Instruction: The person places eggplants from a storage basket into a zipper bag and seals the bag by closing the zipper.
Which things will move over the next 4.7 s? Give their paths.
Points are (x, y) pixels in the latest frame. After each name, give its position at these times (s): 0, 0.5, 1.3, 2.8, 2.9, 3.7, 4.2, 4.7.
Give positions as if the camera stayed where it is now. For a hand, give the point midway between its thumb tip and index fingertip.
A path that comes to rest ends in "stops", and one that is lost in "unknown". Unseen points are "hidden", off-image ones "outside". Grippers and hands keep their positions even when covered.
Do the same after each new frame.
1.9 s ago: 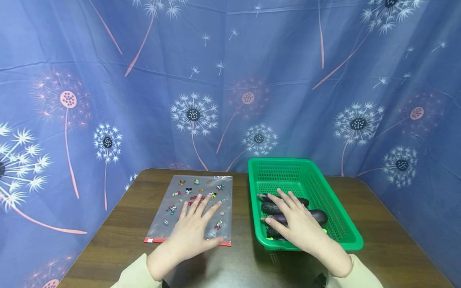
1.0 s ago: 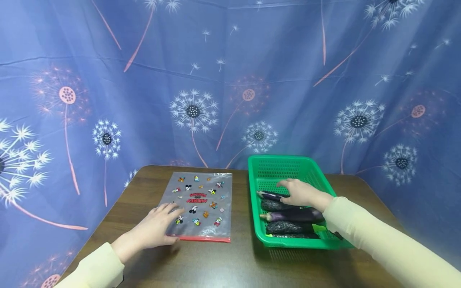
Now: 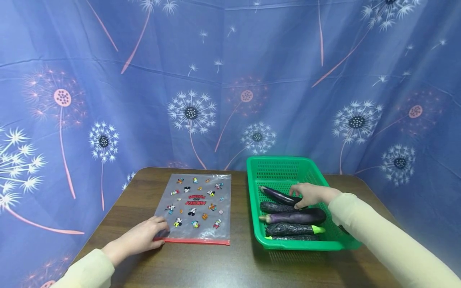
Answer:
clear cartoon zipper bag with red seal: (195, 206) (195, 205) (196, 203) (207, 195) stops
small glossy dark purple eggplant: (282, 197) (281, 197) (281, 196) (282, 195) (282, 195) (272, 184) (260, 184) (243, 189)
left hand: (168, 240) (164, 240) (164, 232) (174, 207) (174, 209) (175, 211) stops
right hand: (297, 204) (292, 202) (292, 202) (297, 202) (296, 201) (286, 189) (273, 190) (259, 195)

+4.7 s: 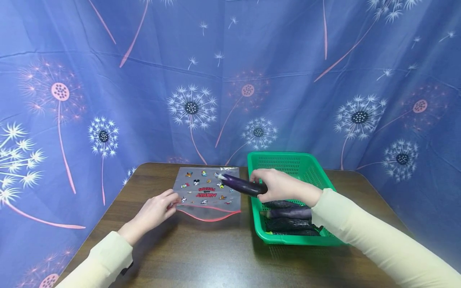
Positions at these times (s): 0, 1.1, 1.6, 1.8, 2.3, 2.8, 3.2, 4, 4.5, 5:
small glossy dark purple eggplant: (244, 186) (219, 206) (216, 210) (214, 211) (208, 215) (202, 218) (200, 218) (200, 221) (205, 225) (204, 225)
right hand: (259, 191) (235, 211) (231, 216) (227, 217) (220, 222) (213, 224) (211, 227) (213, 234) (223, 238) (223, 238)

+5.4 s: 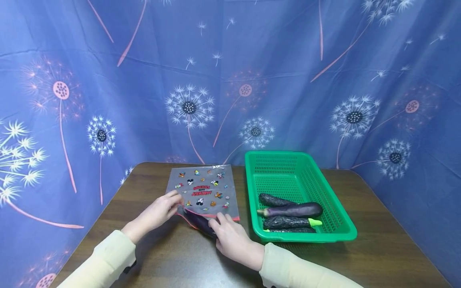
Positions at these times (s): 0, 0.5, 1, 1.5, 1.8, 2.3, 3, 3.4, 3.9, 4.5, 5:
small glossy dark purple eggplant: (200, 222) (198, 221) (194, 219) (193, 217) (193, 217) (194, 217) (192, 216) (191, 214) (189, 212) (187, 208) (187, 208)
left hand: (183, 207) (185, 207) (188, 207) (188, 207) (189, 206) (189, 206) (189, 206) (190, 207) (191, 207) (193, 207) (195, 206)
right hand: (218, 235) (215, 235) (209, 233) (206, 231) (207, 232) (214, 232) (209, 230) (205, 228) (198, 224) (194, 221) (194, 220)

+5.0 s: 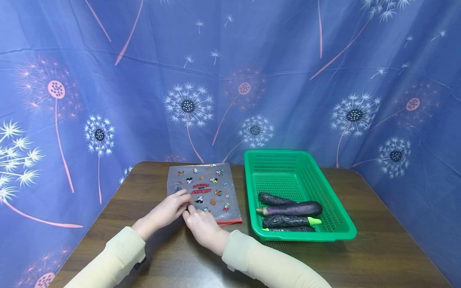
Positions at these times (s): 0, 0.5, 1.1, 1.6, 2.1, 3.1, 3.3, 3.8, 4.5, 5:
left hand: (193, 206) (190, 207) (188, 207) (186, 209) (183, 209) stops
right hand: (192, 219) (197, 224) (209, 212) (235, 201) (260, 190) (296, 199) (302, 204) (306, 212) stops

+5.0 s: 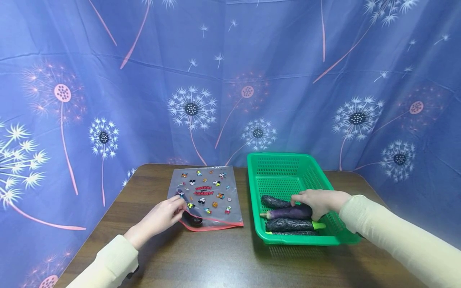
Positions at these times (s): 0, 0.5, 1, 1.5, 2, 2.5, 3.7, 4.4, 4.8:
long purple eggplant with pale stem: (293, 212) (294, 211) (293, 203) (294, 189) (292, 180) (288, 169) (261, 179) (244, 191) (237, 199)
right hand: (309, 215) (309, 214) (309, 205) (309, 192) (306, 183) (303, 175) (276, 185) (259, 198) (252, 206)

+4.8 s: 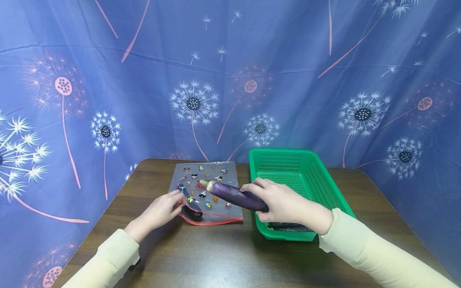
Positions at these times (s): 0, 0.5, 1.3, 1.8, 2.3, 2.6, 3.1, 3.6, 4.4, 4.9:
long purple eggplant with pale stem: (238, 197) (228, 209) (217, 224) (216, 231) (215, 233) (212, 232) (207, 229) (204, 226) stops
right hand: (254, 203) (244, 216) (229, 232) (230, 241) (229, 243) (225, 242) (220, 238) (214, 235) (210, 233) (214, 235)

